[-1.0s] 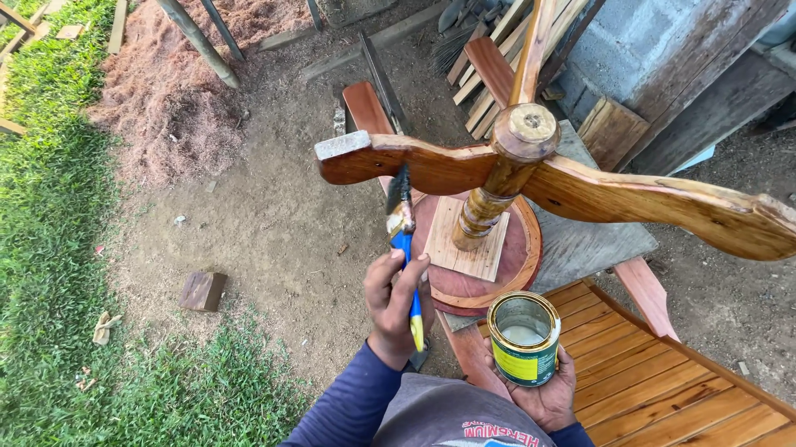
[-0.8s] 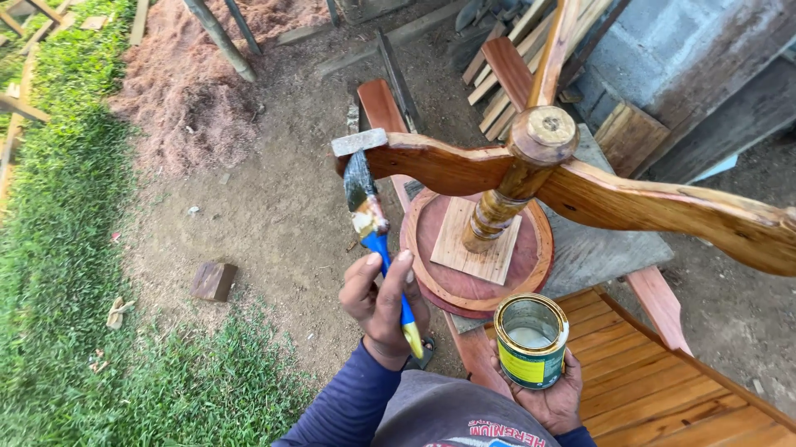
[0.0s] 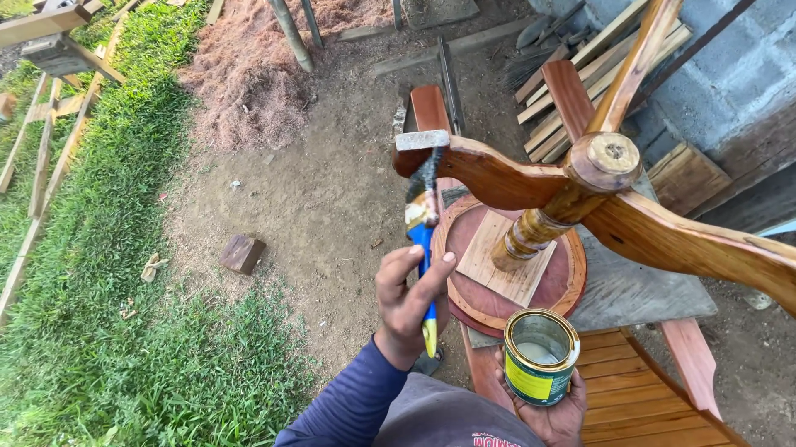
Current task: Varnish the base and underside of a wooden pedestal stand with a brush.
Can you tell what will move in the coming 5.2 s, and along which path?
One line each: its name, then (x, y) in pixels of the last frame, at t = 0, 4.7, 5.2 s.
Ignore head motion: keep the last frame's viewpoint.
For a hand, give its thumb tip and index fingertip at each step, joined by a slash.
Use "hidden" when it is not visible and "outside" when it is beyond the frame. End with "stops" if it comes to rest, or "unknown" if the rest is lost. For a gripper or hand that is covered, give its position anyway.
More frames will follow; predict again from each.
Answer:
paintbrush with blue and yellow handle: (422, 238) (374, 222) (411, 203)
green and yellow varnish can: (540, 356) (483, 318) (482, 348)
left hand: (444, 271)/(453, 260) (365, 266)/(366, 252) (395, 239)/(403, 233)
right hand: (577, 367)/(532, 336) (511, 330)/(481, 290) unknown

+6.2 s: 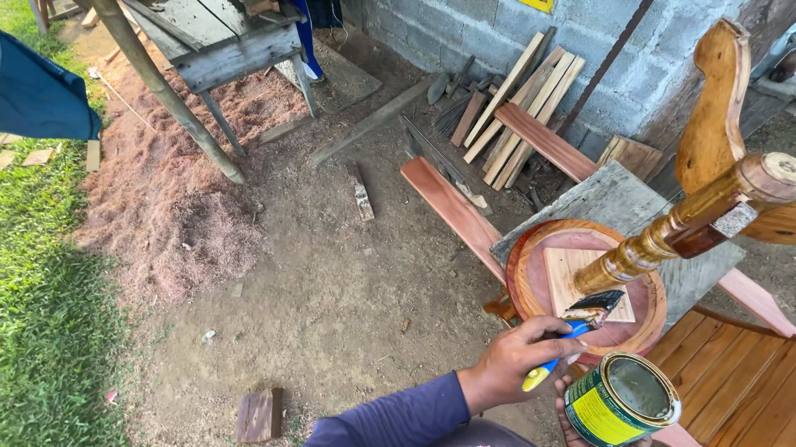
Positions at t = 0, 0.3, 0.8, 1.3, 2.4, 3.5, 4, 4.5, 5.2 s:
paintbrush with blue and yellow handle: (573, 329) (562, 324) (572, 316) (595, 337) (644, 305) (651, 308) (666, 315) (641, 299) (655, 315)
green and yellow varnish can: (621, 399) (602, 384) (602, 401) (602, 419) (615, 420) (604, 396) (623, 405) (594, 398) (604, 414)
left hand: (567, 371)/(581, 348) (551, 361)/(568, 343) (569, 351)/(575, 337) (581, 365)/(593, 348) (627, 350)/(642, 327) (626, 352)/(652, 334) (642, 356)/(660, 335) (615, 340)/(638, 320) (634, 359)/(649, 339)

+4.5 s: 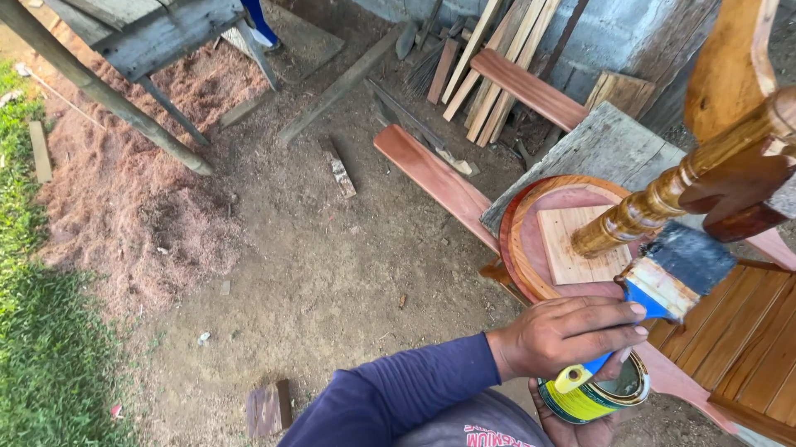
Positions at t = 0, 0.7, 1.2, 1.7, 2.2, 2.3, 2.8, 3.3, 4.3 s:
paintbrush with blue and yellow handle: (642, 304) (660, 325) (622, 317) (608, 298) (575, 305) (559, 296) (556, 302) (584, 317) (654, 310)
green and yellow varnish can: (597, 389) (609, 402) (588, 406) (597, 390) (616, 376) (616, 361) (650, 331) (651, 326) (720, 355)
left hand: (614, 353)/(639, 333) (637, 377)/(653, 357) (586, 361)/(602, 338) (577, 347)/(592, 326) (568, 342)/(575, 325) (560, 332)/(564, 316) (558, 318)/(558, 303) (599, 344)/(591, 338) (694, 335)/(678, 318)
right hand: (625, 380)/(593, 347) (602, 368)/(572, 335) (616, 405)/(585, 367) (628, 398)/(594, 357) (644, 363)/(597, 331) (654, 358)/(597, 327) (686, 330)/(619, 306) (689, 325)/(622, 310) (763, 365)/(689, 334)

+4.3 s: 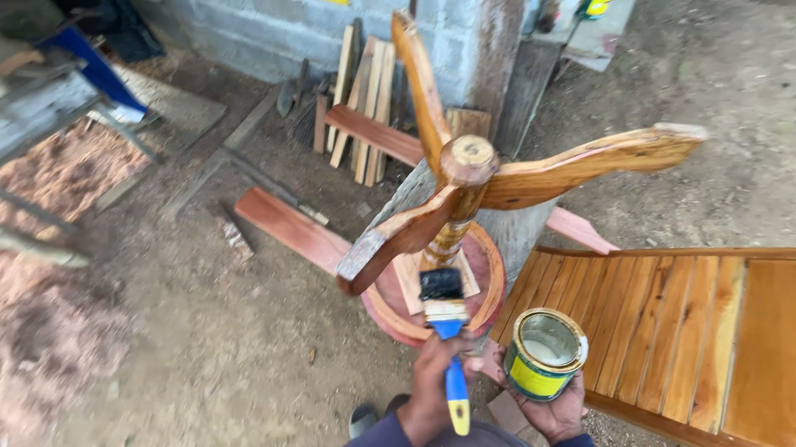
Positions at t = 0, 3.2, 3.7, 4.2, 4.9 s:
paintbrush with blue and yellow handle: (448, 335) (494, 345) (521, 369) (491, 327) (438, 375)
green and yellow varnish can: (545, 354) hidden hidden (535, 350) (522, 353)
left hand: (478, 352)/(467, 338) (559, 390)/(539, 373) (552, 401)/(549, 372) (527, 352)/(512, 343) (500, 366)/(478, 366)

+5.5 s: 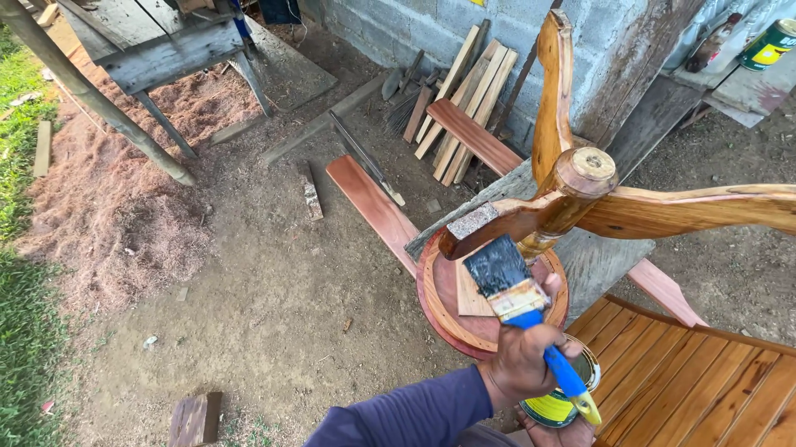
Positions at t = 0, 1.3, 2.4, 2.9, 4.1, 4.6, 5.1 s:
paintbrush with blue and yellow handle: (529, 323) (424, 363) (401, 357) (468, 330) (560, 262) (554, 265) (568, 267)
green and yellow varnish can: (560, 385) (532, 404) (504, 387) (530, 374) (570, 398) (587, 408) (593, 398)
left hand: (580, 342)/(561, 334) (444, 365)/(442, 361) (408, 354)/(404, 347) (471, 331)/(465, 322) (563, 282)/(568, 263) (560, 283)/(564, 269) (573, 285)/(577, 272)
right hand: (594, 390)/(555, 366) (562, 413)/(517, 381) (543, 385)/(508, 366) (569, 369)/(538, 356) (609, 399)/(575, 382) (629, 412)/(595, 393) (637, 404)/(603, 385)

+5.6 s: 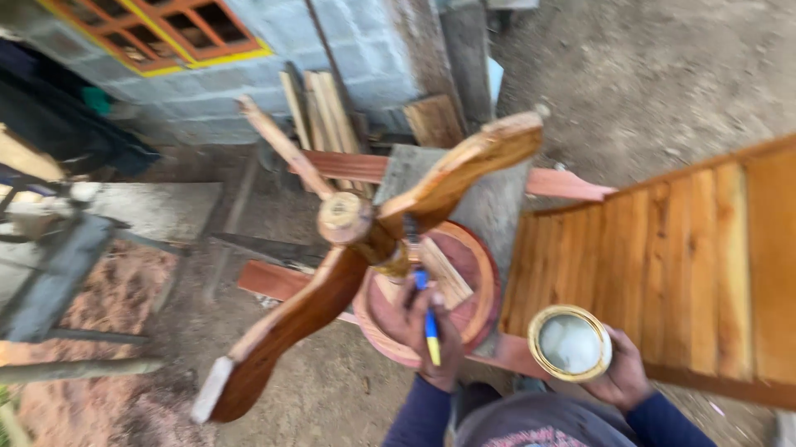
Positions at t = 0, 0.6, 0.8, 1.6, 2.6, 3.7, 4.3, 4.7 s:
paintbrush with blue and yellow handle: (422, 283) (459, 326) (464, 339) (445, 358) (425, 366) (322, 413) outside outside
green and yellow varnish can: (570, 344) (612, 332) (617, 329) (608, 348) (513, 390) (405, 383) (420, 391) (412, 397)
left hand: (434, 299)/(428, 288) (459, 346)/(456, 329) (461, 360)/(458, 342) (441, 373)/(436, 358) (426, 367)/(420, 356) (323, 410)/(323, 401) outside outside
right hand: (608, 327)/(577, 321) (650, 294)/(587, 262) (653, 289)/(588, 258) (644, 284)/(560, 257) (481, 271)/(422, 267) (445, 367)/(403, 382) (434, 347)/(402, 354) (422, 350)/(395, 359)

